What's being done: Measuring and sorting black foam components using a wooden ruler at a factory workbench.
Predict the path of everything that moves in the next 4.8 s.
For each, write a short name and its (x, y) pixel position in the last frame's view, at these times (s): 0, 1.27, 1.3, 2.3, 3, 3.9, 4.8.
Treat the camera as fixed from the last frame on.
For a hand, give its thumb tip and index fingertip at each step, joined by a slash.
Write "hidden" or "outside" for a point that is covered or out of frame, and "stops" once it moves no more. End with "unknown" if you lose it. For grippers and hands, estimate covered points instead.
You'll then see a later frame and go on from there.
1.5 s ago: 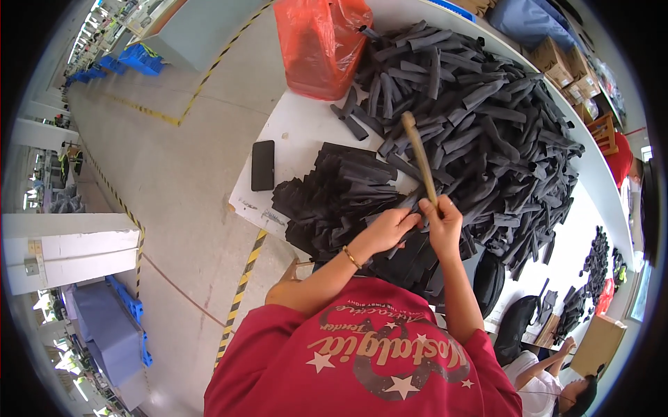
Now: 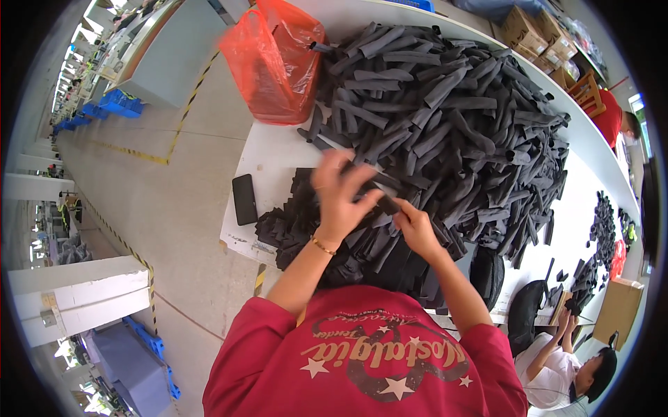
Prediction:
flat wooden ruler stick: (363, 179) (458, 225) (476, 215) (484, 206) (424, 149) (412, 196) (392, 220)
dark grey fabric tube: (371, 189) (360, 220) (364, 220) (414, 226) (411, 209) hidden hidden
dark grey fabric tube: hidden hidden hidden hidden hidden (349, 186) (388, 219)
left hand: (374, 194)/(369, 178) (340, 202)/(345, 207) (344, 202)/(349, 208) (408, 209)/(417, 210) (410, 230)/(409, 237) (358, 205)/(353, 203) (384, 219)/(379, 217)
right hand: (397, 216)/(391, 202) (459, 248)/(463, 247) (470, 245)/(472, 245) (431, 235)/(438, 228) (427, 196)/(428, 203) (442, 216)/(439, 211) (415, 232)/(408, 220)

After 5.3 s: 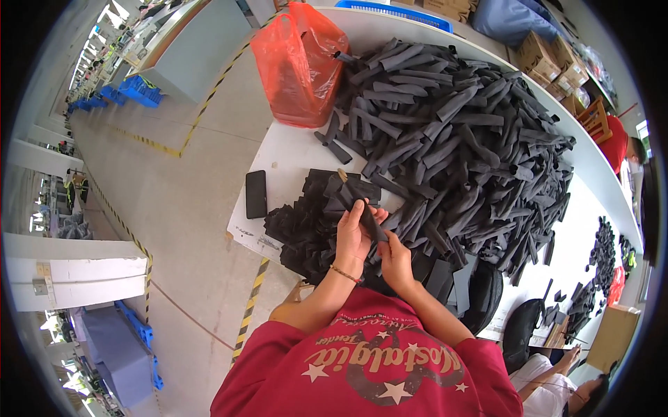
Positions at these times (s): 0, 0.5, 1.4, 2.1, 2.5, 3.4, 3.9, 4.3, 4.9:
flat wooden ruler stick: (364, 211) (381, 249) (393, 248) (414, 260) (435, 222) (432, 188) (442, 181) (435, 173) (485, 87)
dark grey fabric tube: (365, 214) (365, 212) (374, 209) (356, 219) (379, 216) (392, 226) (392, 229) (394, 232) hidden
left hand: (359, 200)/(366, 200) (361, 189)/(364, 201) (355, 189)/(376, 200) (322, 172)/(335, 180) (378, 194)/(378, 183) (381, 202)/(385, 205) (386, 211)/(391, 218) (390, 219)/(392, 226) (380, 216)/(375, 211)
right hand: (383, 243)/(381, 234) (397, 279)/(394, 280) (410, 286)/(408, 290) (425, 299)/(424, 301) (429, 262)/(430, 266) (405, 226)/(413, 222) (413, 214)/(411, 214) (412, 207)/(408, 212) (462, 112)/(464, 108)

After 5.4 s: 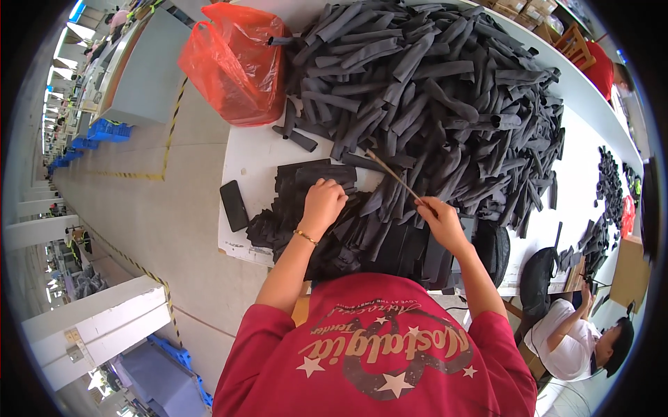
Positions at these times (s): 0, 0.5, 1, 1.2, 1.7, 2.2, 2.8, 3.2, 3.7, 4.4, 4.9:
flat wooden ruler stick: (397, 178) (395, 203) (392, 202) (391, 205) (386, 218) (334, 211) (350, 215) (352, 218) (385, 258) (402, 119) (364, 79)
dark grey fabric tube: (336, 179) (338, 186) (336, 193) (336, 196) (342, 208) (334, 211) (337, 202) (340, 206) (338, 215) (384, 199) hidden
left hand: (345, 199)/(339, 198) (335, 190)/(332, 189) (331, 190)/(330, 186) (330, 196)/(330, 188) (348, 210)/(352, 201) (333, 208)/(340, 193) (331, 191)/(342, 185) (329, 187)/(341, 185) (296, 177)/(310, 177) (381, 221)/(387, 232) (338, 172)/(337, 171)
right hand: (422, 208)/(420, 201) (429, 226)/(426, 217) (428, 228)/(424, 219) (428, 230)/(423, 221) (421, 233)/(415, 219) (366, 242)/(369, 245) (372, 246)/(370, 247) (369, 245)/(369, 248) (406, 287)/(412, 282) (390, 175)/(394, 178) (395, 117)/(392, 119)

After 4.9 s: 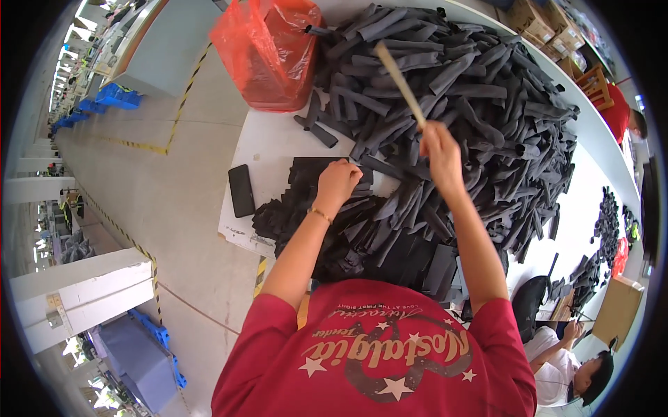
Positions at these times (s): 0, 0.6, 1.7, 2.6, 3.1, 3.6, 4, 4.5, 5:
flat wooden ruler stick: (402, 85) (413, 198) (354, 205) (401, 193) (403, 75) (421, 74) (405, 196) stops
dark grey fabric tube: (357, 174) (351, 184) (355, 210) (377, 209) (383, 168) hidden hidden hidden hidden
dark grey fabric tube: hidden hidden hidden hidden hidden (353, 173) (345, 177) (339, 182) (336, 183)
left hand: (357, 172)/(355, 171) (357, 191)/(354, 186) (342, 190)/(349, 189) (357, 187)/(362, 188) (379, 203)/(388, 217) (355, 182)/(355, 178) (346, 180)/(347, 175) (341, 181)/(340, 176) (339, 182)/(338, 177)
right hand: (427, 128)/(423, 130) (447, 215)/(446, 209) (375, 238)/(377, 233) (390, 224)/(392, 223) (396, 124)/(398, 127) (432, 120)/(433, 115) (438, 214)/(436, 206) stops

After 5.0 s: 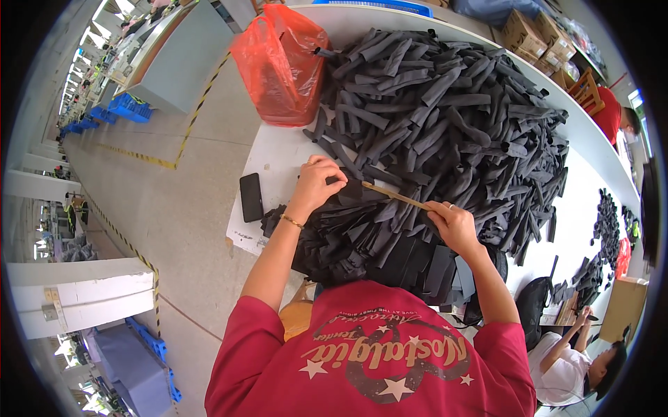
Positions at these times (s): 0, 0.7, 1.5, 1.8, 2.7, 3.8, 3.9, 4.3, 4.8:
flat wooden ruler stick: (398, 196) (350, 196) (403, 210) (379, 179) (422, 183) (354, 205) (359, 227) (388, 238) (365, 166)
dark grey fabric tube: (340, 186) (353, 200) (374, 215) (387, 214) hidden hidden hidden hidden hidden
dark grey fabric tube: hidden hidden hidden hidden (372, 193) (356, 207) (344, 208) (340, 197) (382, 206)
left hand: (342, 185)/(342, 180) (349, 188)/(357, 186) (331, 174)/(344, 183) (394, 215)/(397, 210) (376, 187)/(373, 188) (341, 187)/(351, 187) (331, 184)/(341, 185) (311, 167)/(324, 170) (385, 210)/(387, 215)
right hand: (432, 214)/(429, 205) (376, 225)/(375, 212) (388, 234)/(397, 221) (390, 205)/(393, 205) (451, 200)/(449, 195) (380, 234)/(380, 229) (380, 249)/(380, 247) (403, 266)/(407, 260) (380, 191)/(383, 194)

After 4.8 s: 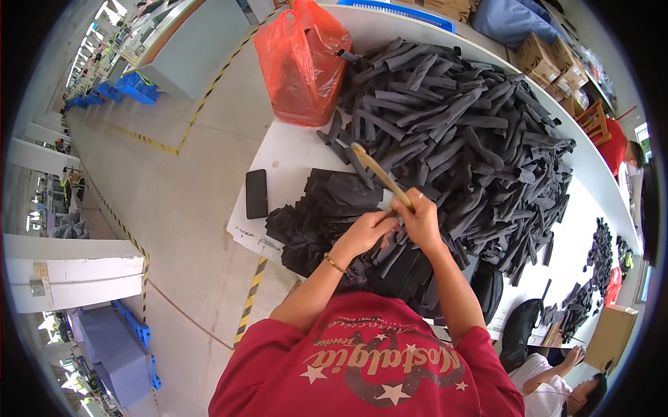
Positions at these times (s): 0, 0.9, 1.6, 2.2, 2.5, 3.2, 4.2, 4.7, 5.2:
flat wooden ruler stick: (382, 175) (421, 157) (407, 210) (353, 209) (362, 232) (372, 252) (460, 85) (437, 149) (426, 215)
dark grey fabric tube: hidden (363, 196) (353, 190) (358, 214) (351, 215) (328, 195) (420, 161) hidden hidden
left hand: (397, 221)/(398, 226) (354, 204)/(358, 204) (351, 190)/(350, 186) (353, 194)/(360, 190) (337, 183)/(346, 186) (329, 184)/(341, 199) (396, 220)/(396, 236) (385, 197)/(381, 197) (391, 200)/(391, 196)
right hand: (394, 202)/(397, 205) (434, 187)/(436, 182) (439, 229)/(436, 220) (379, 236)/(377, 225) (378, 255)/(378, 253) (392, 288)/(393, 288) (448, 112)/(448, 122) (456, 182)/(454, 174) (455, 233)/(453, 223)

